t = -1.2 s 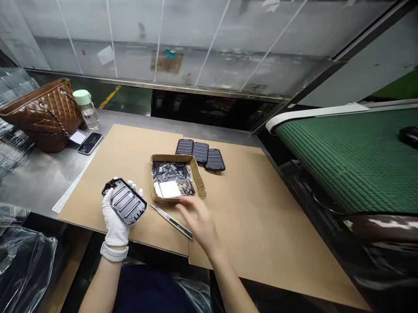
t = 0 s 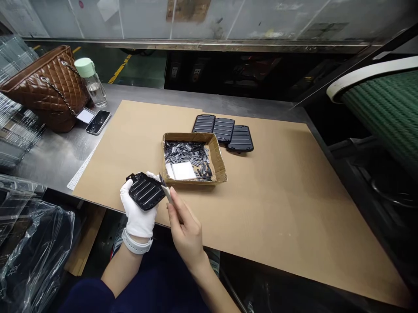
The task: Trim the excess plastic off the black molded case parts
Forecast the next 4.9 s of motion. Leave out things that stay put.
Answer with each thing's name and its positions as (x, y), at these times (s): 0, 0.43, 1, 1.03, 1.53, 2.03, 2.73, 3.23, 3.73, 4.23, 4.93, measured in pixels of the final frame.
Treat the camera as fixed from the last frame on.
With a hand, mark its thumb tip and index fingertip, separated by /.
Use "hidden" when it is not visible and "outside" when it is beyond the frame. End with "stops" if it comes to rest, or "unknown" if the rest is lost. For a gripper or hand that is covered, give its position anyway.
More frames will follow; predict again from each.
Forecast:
black ribbed plastic case part: (146, 190) (146, 188) (146, 185) (147, 185) (147, 186) (145, 187) (142, 185) (154, 200) (152, 201) (153, 203) (155, 203)
utility knife: (170, 197) (159, 201) (169, 205) (173, 203) (177, 186) (167, 192) (167, 213) (175, 201) stops
left hand: (134, 180)/(142, 174) (136, 180)/(145, 174) (136, 178)/(143, 168) (136, 178)/(144, 168) (141, 181)/(141, 173) (142, 181)/(141, 173) (126, 172)/(137, 165) (128, 192)/(142, 165) (129, 194)/(144, 166) (134, 191)/(146, 167) (135, 190)/(148, 168)
right hand: (170, 206)/(170, 187) (160, 210)/(157, 191) (169, 211)/(163, 192) (174, 207)/(167, 189) (175, 195)/(174, 178) (168, 200)/(165, 181) (164, 218)/(165, 197) (165, 202)/(161, 179) (164, 203)/(158, 182) stops

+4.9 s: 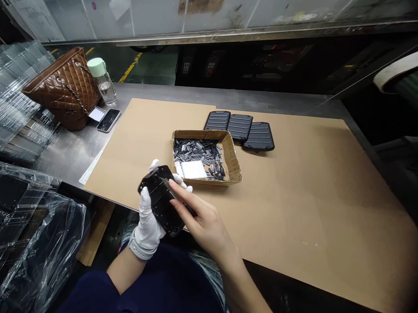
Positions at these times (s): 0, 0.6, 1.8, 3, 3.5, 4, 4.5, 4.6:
black ribbed plastic case part: (162, 200) (165, 196) (148, 192) (158, 184) (158, 189) (158, 194) (163, 174) (164, 176)
utility knife: (180, 199) (183, 197) (191, 187) (212, 204) stops
white square pad: (193, 169) (193, 169) (193, 169) (179, 166) (162, 178) (171, 178) (175, 196) (177, 194)
left hand: (143, 185)/(156, 165) (147, 187)/(155, 165) (132, 174)/(148, 162) (163, 187)/(169, 183) unknown
right hand: (174, 200)/(165, 179) (180, 198)/(171, 178) (186, 191)/(178, 175) (177, 171)/(176, 160) (155, 189)/(153, 187) (164, 180)/(166, 183) (173, 201)/(174, 195) (170, 200)/(171, 195)

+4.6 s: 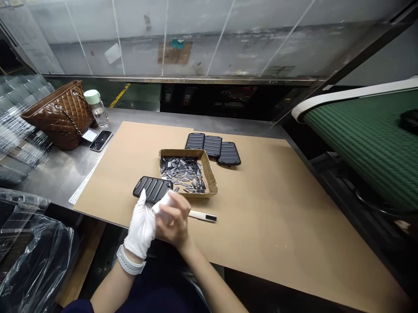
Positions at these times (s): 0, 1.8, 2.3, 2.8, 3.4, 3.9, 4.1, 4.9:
black ribbed plastic case part: (153, 190) hidden (95, 188) stops
black ribbed plastic case part: (411, 122) outside (188, 193) (169, 196) (145, 187) (146, 195) (152, 198) (152, 197)
utility knife: (197, 215) (197, 215) (197, 215) (197, 215) (197, 215) (198, 216) (196, 204) (176, 198)
white square pad: (165, 206) (185, 175) stops
right hand: (159, 212)/(159, 206) outside (190, 191)/(193, 164) (168, 210)/(182, 179) (175, 206)/(168, 201) (195, 213)/(190, 206) (194, 207)/(191, 193) (178, 208)/(175, 192)

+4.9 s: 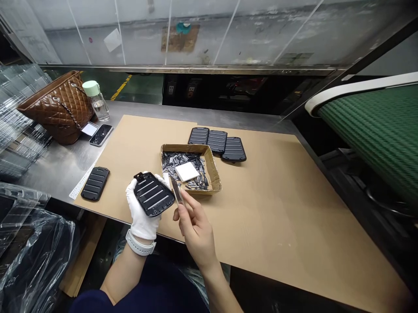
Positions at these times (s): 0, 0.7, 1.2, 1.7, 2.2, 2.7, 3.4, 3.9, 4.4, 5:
black ribbed plastic case part: (153, 194) (154, 194) (155, 193) (153, 192) (153, 196) (154, 196) (156, 198) (156, 198) (154, 198) (160, 212)
utility knife: (178, 196) (170, 205) (163, 214) (158, 228) (181, 197) (175, 201) (179, 204) (179, 203) (178, 206) (176, 212)
left hand: (140, 179)/(147, 174) (143, 184)/(150, 182) (141, 183)/(150, 178) (140, 186)/(150, 179) (144, 185)/(153, 182) (141, 187)/(153, 182) (144, 186)/(156, 184) (141, 185)/(152, 185) (135, 180)/(144, 169) (144, 195)/(153, 177)
right hand: (180, 206)/(177, 189) (169, 214)/(172, 196) (162, 218)/(157, 198) (153, 230)/(153, 207) (167, 193)/(165, 188) (155, 202)/(165, 191) (163, 205)/(171, 196) (158, 206)/(170, 191) unknown

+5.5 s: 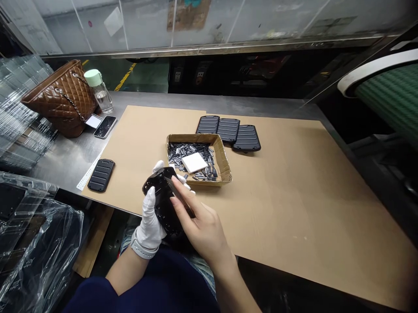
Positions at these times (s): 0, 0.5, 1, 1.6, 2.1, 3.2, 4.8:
black ribbed plastic case part: (167, 203) (169, 201) (169, 201) (169, 199) (170, 198) (174, 211) (175, 213)
utility knife: (184, 203) (183, 201) (174, 193) (174, 192) (175, 190) (222, 203) (222, 203)
left hand: (151, 184)/(159, 166) (156, 183)/(165, 168) (157, 187)/(171, 177) (162, 188)/(168, 180) (159, 186)/(170, 178) (155, 181)/(167, 173) (164, 186)/(169, 174)
right hand: (175, 199)/(169, 177) (175, 201)/(168, 179) (173, 196)/(165, 172) (173, 195)/(165, 173) (176, 191)/(167, 172) (177, 174)/(174, 180) (176, 184)/(174, 190)

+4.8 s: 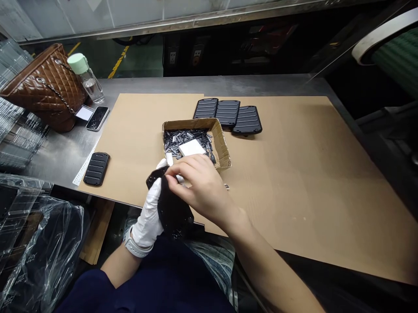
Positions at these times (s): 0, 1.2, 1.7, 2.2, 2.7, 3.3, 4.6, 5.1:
black ribbed plastic case part: (171, 203) (171, 185) (176, 188) (185, 191) (200, 200) (380, 289) hidden hidden
left hand: (159, 176)/(164, 163) (144, 166)/(161, 167) (151, 180)/(162, 173) (152, 173)/(166, 176) (174, 182)/(180, 179) (213, 197)/(209, 194) (207, 195)/(198, 184) (195, 160)/(206, 162)
right hand: (170, 173)/(168, 180) (172, 192)/(168, 189) (173, 193)/(178, 198) (198, 186)/(194, 175) (222, 195)/(216, 201) outside unknown

